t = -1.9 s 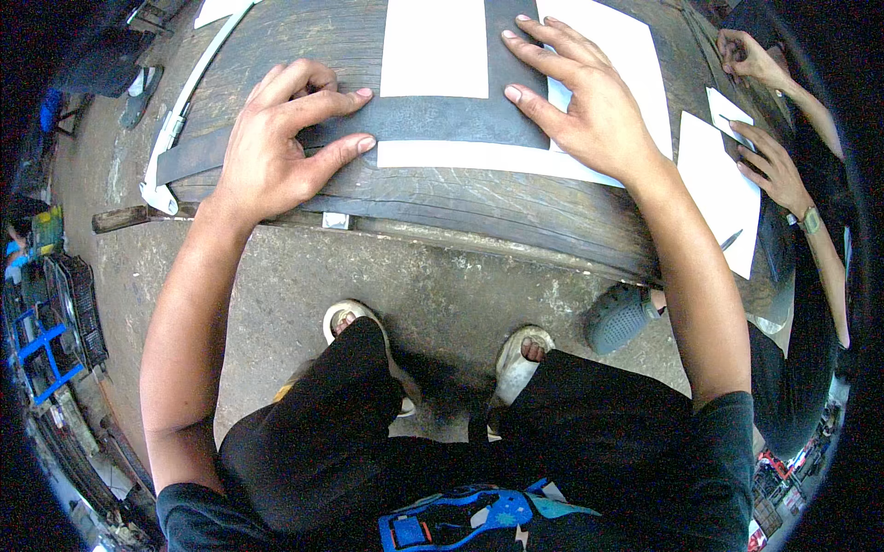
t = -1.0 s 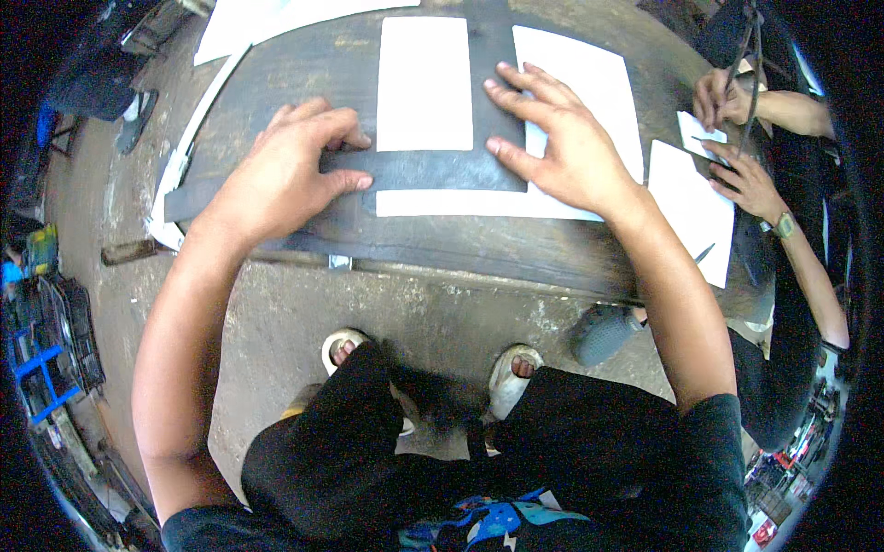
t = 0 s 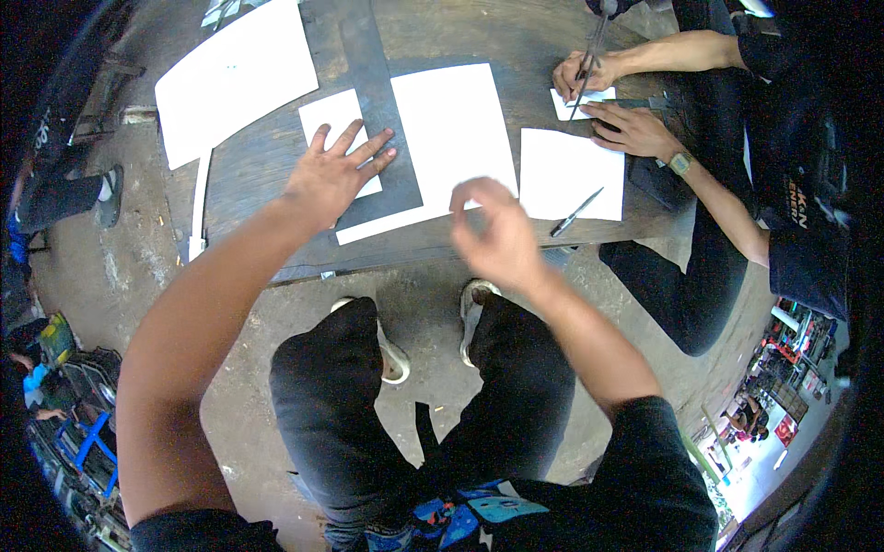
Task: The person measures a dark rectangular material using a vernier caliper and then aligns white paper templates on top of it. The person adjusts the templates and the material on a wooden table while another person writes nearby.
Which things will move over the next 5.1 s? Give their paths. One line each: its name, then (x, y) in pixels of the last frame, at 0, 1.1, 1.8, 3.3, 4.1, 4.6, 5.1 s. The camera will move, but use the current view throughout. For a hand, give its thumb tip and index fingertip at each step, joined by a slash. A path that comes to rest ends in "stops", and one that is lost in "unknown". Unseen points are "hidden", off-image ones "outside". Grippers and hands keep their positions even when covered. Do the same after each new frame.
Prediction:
yellow and black cylindrical stool: hidden (351, 391) (403, 337) hidden hidden hidden hidden
left hand: (325, 210)/(391, 151) (334, 219)/(403, 153) (330, 220)/(403, 147) (329, 211)/(345, 126) (338, 213)/(335, 197) (382, 214)/(393, 184) (385, 221)/(395, 179)
right hand: (447, 233)/(451, 222) (356, 414)/(347, 396) (425, 344)/(427, 332) (433, 213)/(414, 182) (434, 212)/(409, 181) (439, 215)/(418, 170) (489, 225)/(532, 165)

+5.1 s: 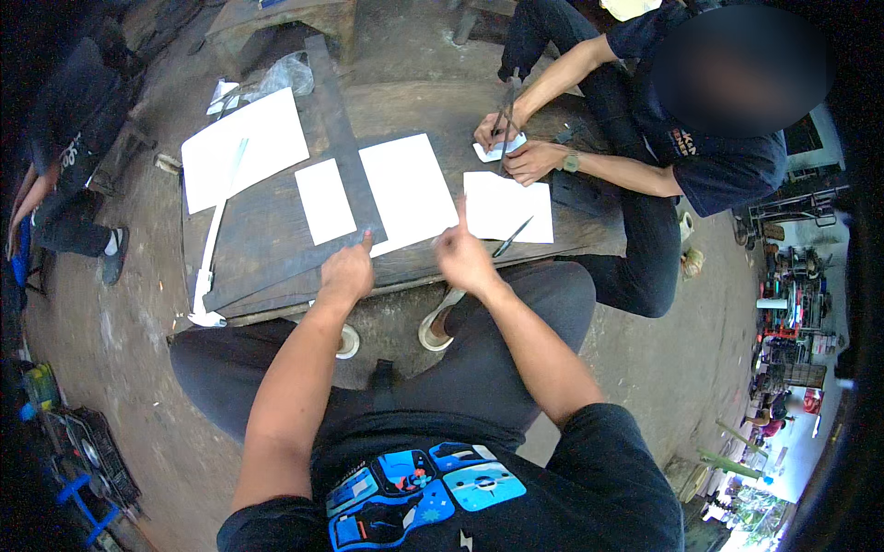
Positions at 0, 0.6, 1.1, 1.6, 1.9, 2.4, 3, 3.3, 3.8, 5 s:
left hand: (359, 264)/(365, 234) (357, 263)/(365, 233) (359, 262)/(364, 231) (357, 254)/(364, 235) (357, 259)/(362, 237) (353, 255)/(358, 237) (302, 280)/(296, 245) (297, 279)/(293, 250) (299, 277)/(297, 250) (303, 276)/(301, 248)
right hand: (439, 247)/(462, 194) (445, 222)/(479, 167) (437, 227)/(465, 167) (421, 241)/(415, 208) (420, 254)/(410, 228) (401, 271)/(385, 238) (406, 260)/(388, 221) (409, 259)/(388, 226) stops

